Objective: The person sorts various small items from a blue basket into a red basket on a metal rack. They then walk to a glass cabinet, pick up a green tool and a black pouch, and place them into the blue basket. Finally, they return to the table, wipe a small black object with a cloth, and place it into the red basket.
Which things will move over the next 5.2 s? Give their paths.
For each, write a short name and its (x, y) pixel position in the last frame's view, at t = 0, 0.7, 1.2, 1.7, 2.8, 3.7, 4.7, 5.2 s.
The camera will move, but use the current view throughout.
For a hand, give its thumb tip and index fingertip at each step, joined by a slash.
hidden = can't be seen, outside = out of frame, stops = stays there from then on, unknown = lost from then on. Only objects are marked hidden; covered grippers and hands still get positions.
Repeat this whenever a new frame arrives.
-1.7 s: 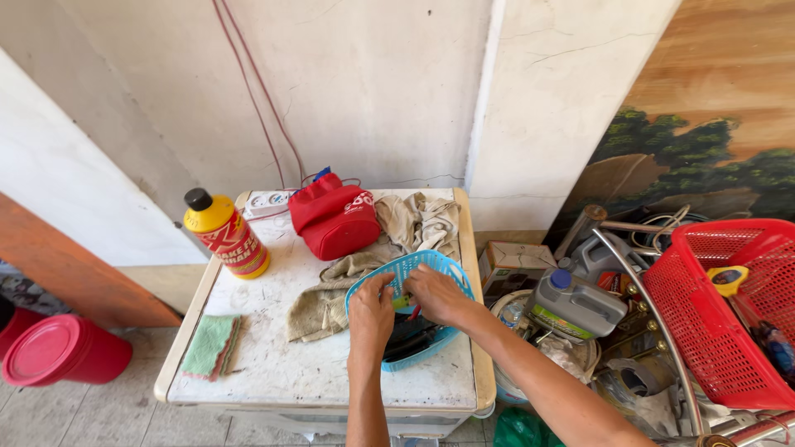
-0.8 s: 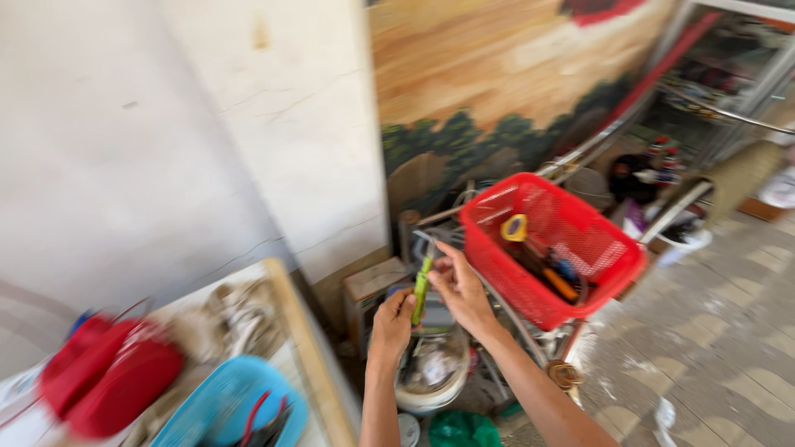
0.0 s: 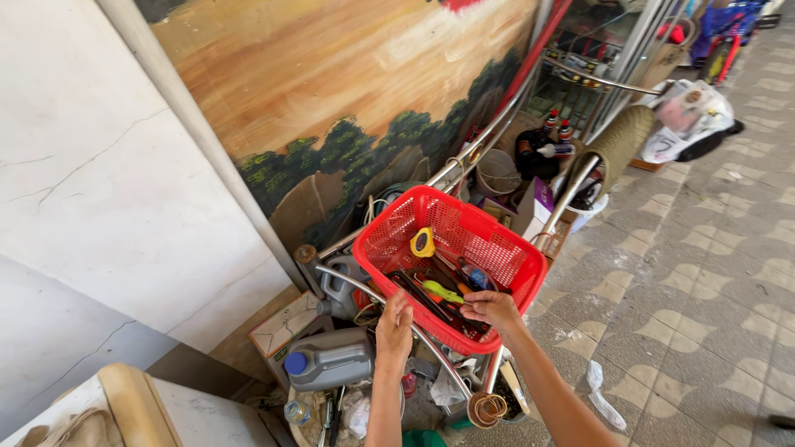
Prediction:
lime green utility knife: (443, 293) hidden hidden hidden hidden (455, 268) stops
dark flat hand tool: outside outside outside outside outside (330, 347) (466, 271) (450, 257)
left hand: (410, 304)/(401, 289) (372, 330)/(370, 313) (229, 413)/(229, 396) outside outside (311, 377)/(313, 341) (462, 291)/(455, 267) (450, 305)/(446, 275)
right hand: (473, 301)/(466, 296) (433, 279)/(427, 271) (273, 353)/(266, 352) outside outside (353, 342)/(338, 338) (475, 272)/(477, 260) (458, 274)/(466, 258)

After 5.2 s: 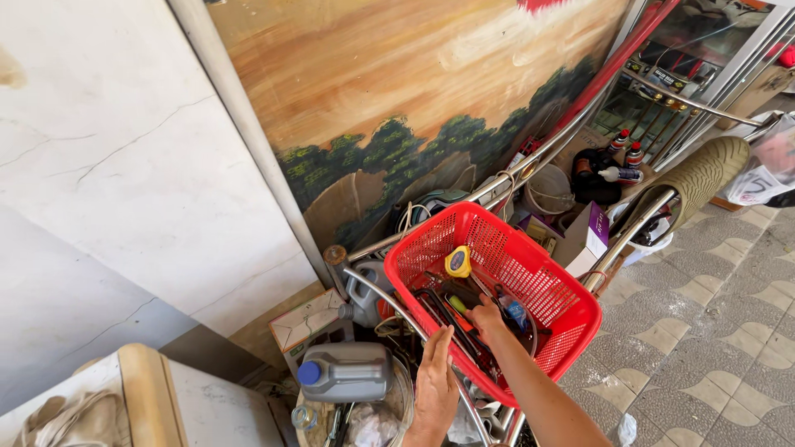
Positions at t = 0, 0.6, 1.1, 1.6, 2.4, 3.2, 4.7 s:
black-handled scissors: outside outside outside outside outside outside (493, 303)
left hand: (446, 362)/(448, 326) (367, 385)/(360, 347) outside outside outside outside (435, 333)/(435, 318)
right hand: (467, 313)/(481, 296) (389, 320)/(383, 307) outside outside outside outside (507, 340)/(502, 337)

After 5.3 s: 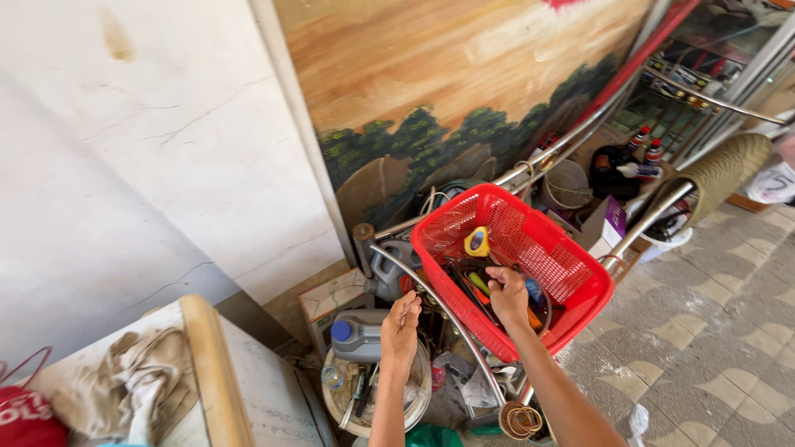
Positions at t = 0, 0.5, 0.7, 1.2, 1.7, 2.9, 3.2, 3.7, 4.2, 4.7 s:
red-handled pliers: outside outside outside outside outside (189, 409) (320, 347) (472, 302) (498, 294) hidden
left hand: (414, 306)/(411, 293) (277, 352)/(278, 332) (151, 421)/(160, 399) outside outside (183, 397)/(194, 398) (303, 337)/(310, 336) (449, 307)/(444, 295) (454, 310)/(450, 295) (400, 317)/(399, 301)
right hand: (492, 282)/(490, 270) (338, 307)/(331, 300) (232, 370)/(224, 366) outside outside (215, 385)/(216, 368) (360, 343)/(353, 327) (490, 326)/(496, 299) (511, 306)/(527, 296) (455, 281)/(452, 273)

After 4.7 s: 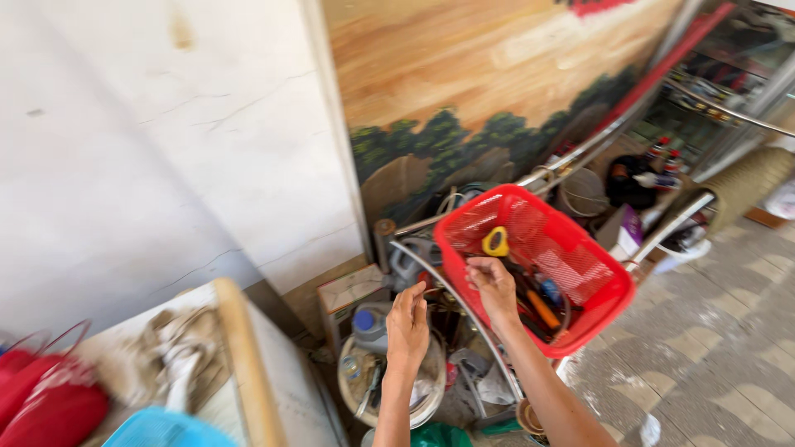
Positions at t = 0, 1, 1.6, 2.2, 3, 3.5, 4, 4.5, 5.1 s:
black-handled screwdriver: outside outside outside (139, 443) (426, 332) (513, 315) (524, 313) hidden hidden
blue plastic basket: (168, 432) outside outside outside stops
left hand: (421, 298)/(420, 283) outside outside (139, 440)/(149, 423) (412, 330)/(412, 314) (489, 327)/(481, 303) (503, 329)/(508, 318) (433, 320)/(442, 313) (219, 420)/(213, 387)
right hand: (473, 270)/(470, 263) outside outside (198, 403)/(178, 395) (474, 316)/(466, 316) (548, 330)/(545, 328) (538, 319)/(550, 309) (464, 316)/(456, 314) (292, 372)/(283, 373)

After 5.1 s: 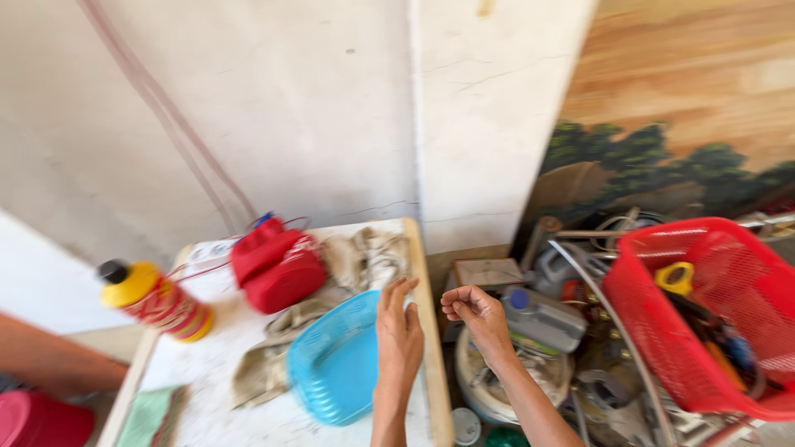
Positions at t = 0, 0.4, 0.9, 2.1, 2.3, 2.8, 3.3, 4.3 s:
blue plastic basket: (344, 360) (344, 360) (344, 360) (373, 354) (338, 349) (273, 265) (510, 272) outside
stained beige rag: (265, 364) (265, 364) (297, 329) (410, 253) (444, 259) (341, 369) (341, 369) hidden
left hand: (410, 308)/(413, 281) (287, 335)/(284, 314) (268, 339)/(266, 332) (315, 342)/(312, 343) (273, 344)/(274, 343) (216, 314)/(216, 318) (438, 292)/(436, 275) outside/(755, 374)
right hand: (455, 301)/(447, 299) (387, 303)/(378, 301) (392, 305)/(384, 306) (451, 220)/(435, 220) (492, 230)/(476, 217) (349, 342)/(343, 336) (508, 347)/(533, 313) outside

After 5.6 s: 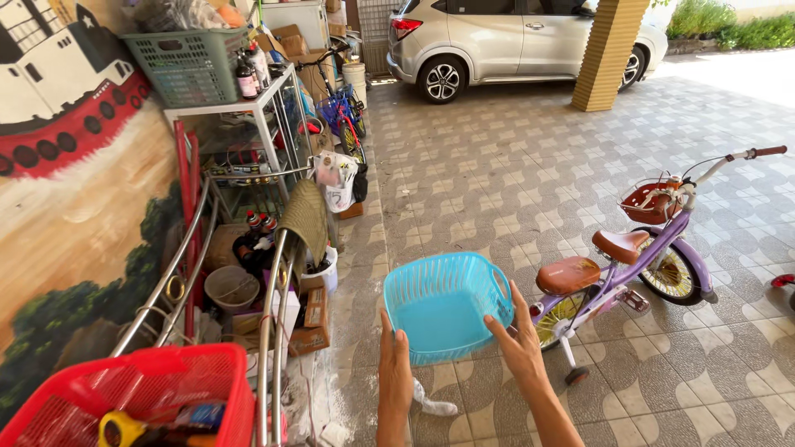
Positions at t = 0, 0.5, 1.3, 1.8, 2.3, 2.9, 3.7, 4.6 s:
blue plastic basket: (447, 307) (441, 302) (418, 226) (421, 201) (434, 162) (419, 137) (418, 114) (396, 92)
left hand: (396, 329)/(383, 308) (399, 308)/(384, 296) (377, 232)/(383, 229) (386, 202)/(389, 201) (409, 164)/(410, 164) (397, 141)/(397, 140) (400, 117)/(399, 117) (392, 95)/(382, 95)
right hand: (488, 319)/(513, 282) (490, 293)/(493, 278) (460, 211)/(457, 206) (458, 189)/(455, 186) (463, 155)/(461, 149) (445, 129)/(443, 125) (439, 106)/(438, 104) (412, 85)/(410, 84)

